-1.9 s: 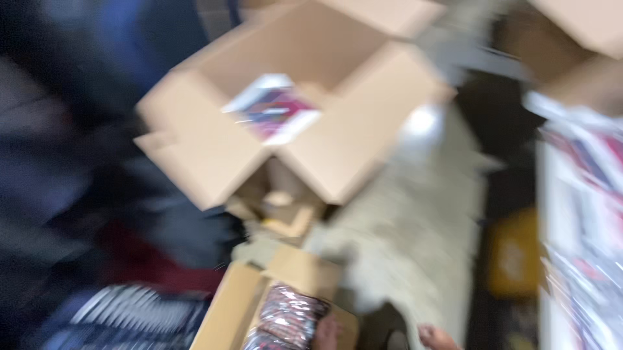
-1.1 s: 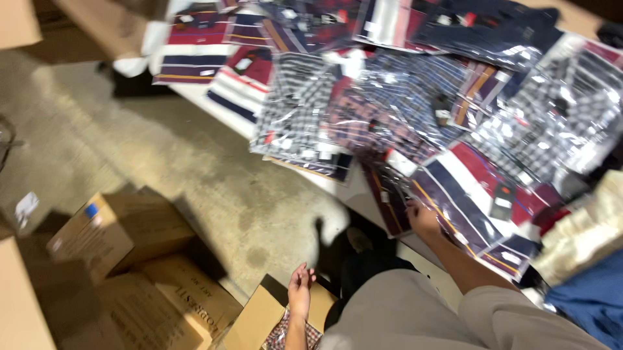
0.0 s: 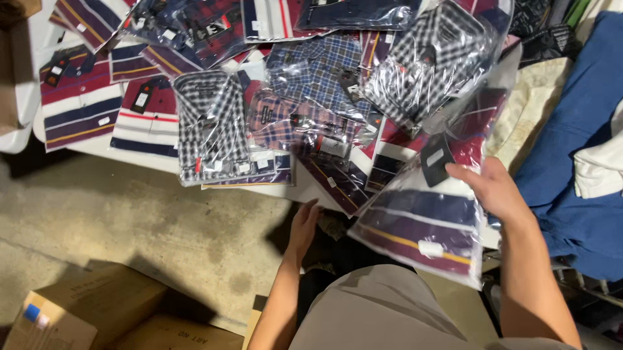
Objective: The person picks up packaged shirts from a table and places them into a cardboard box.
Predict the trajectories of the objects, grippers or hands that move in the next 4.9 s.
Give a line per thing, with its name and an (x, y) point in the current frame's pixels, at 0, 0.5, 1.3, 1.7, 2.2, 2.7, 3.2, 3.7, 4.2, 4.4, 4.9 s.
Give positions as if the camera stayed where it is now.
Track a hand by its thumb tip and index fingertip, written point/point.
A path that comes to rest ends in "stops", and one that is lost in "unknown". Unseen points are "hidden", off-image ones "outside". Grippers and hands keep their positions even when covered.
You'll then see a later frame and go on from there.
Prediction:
bagged polo with red, white, navy and purple stripes: (443, 185) (279, 210) (3, 322) outside outside outside outside outside stops
left hand: (316, 208)/(318, 201) (247, 255)/(250, 239) outside outside outside outside outside outside outside outside (88, 221)/(107, 211)
right hand: (446, 169)/(487, 177) (339, 214)/(335, 203) (96, 228)/(95, 217) outside outside outside outside outside outside (81, 232)/(95, 225) (275, 206)/(281, 205)

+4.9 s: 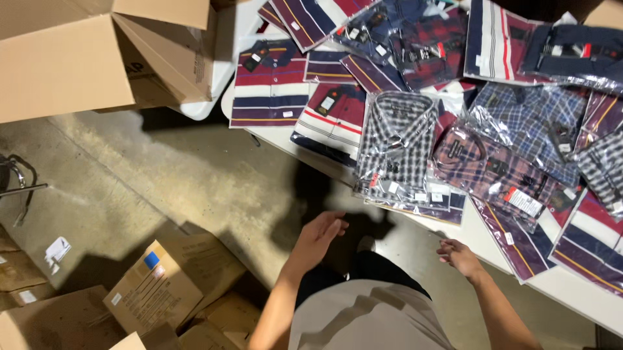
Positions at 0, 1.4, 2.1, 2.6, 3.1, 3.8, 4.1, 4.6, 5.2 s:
bagged maroon polo with white band and red stripe: (331, 122) (345, 125) (322, 87) (414, 114) (304, 158) outside outside outside outside
left hand: (336, 222)/(343, 215) (328, 110)/(326, 120) (318, 96)/(304, 110) (369, 128)/(367, 132) (267, 211)/(271, 224) outside outside outside outside
right hand: (440, 243)/(440, 242) (362, 157)/(363, 153) (365, 123)/(351, 136) (465, 123)/(459, 122) (356, 139)/(352, 138) (111, 347)/(127, 334) outside outside outside

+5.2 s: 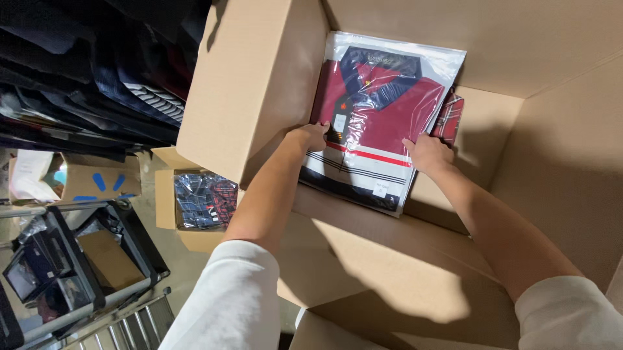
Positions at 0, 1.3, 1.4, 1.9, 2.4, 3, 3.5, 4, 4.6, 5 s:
bagged maroon polo with white band and red stripe: (378, 122) (463, 289) (463, 289) hidden hidden hidden hidden hidden hidden hidden
left hand: (320, 142)/(326, 125) outside outside outside outside outside outside outside outside outside
right hand: (403, 139)/(421, 141) outside outside outside outside outside outside outside outside outside

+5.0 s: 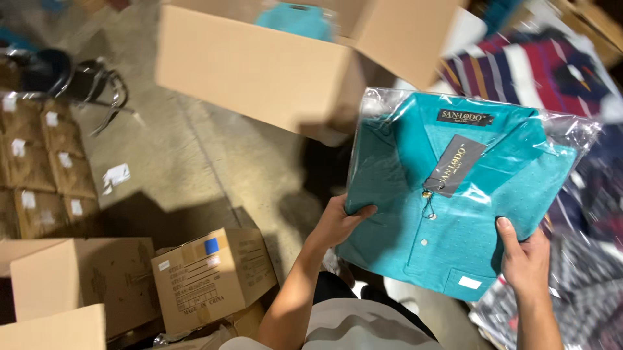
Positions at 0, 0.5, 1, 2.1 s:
bagged teal polo shirt: (453, 192) (308, 130) (241, 46) (297, 59)
left hand: (373, 209)/(366, 215) (244, 149)/(246, 150) (189, 50)/(188, 54) (272, 39)/(270, 38)
right hand: (504, 221)/(504, 221) (347, 129)/(350, 132) (270, 43)/(287, 60) (309, 45)/(319, 60)

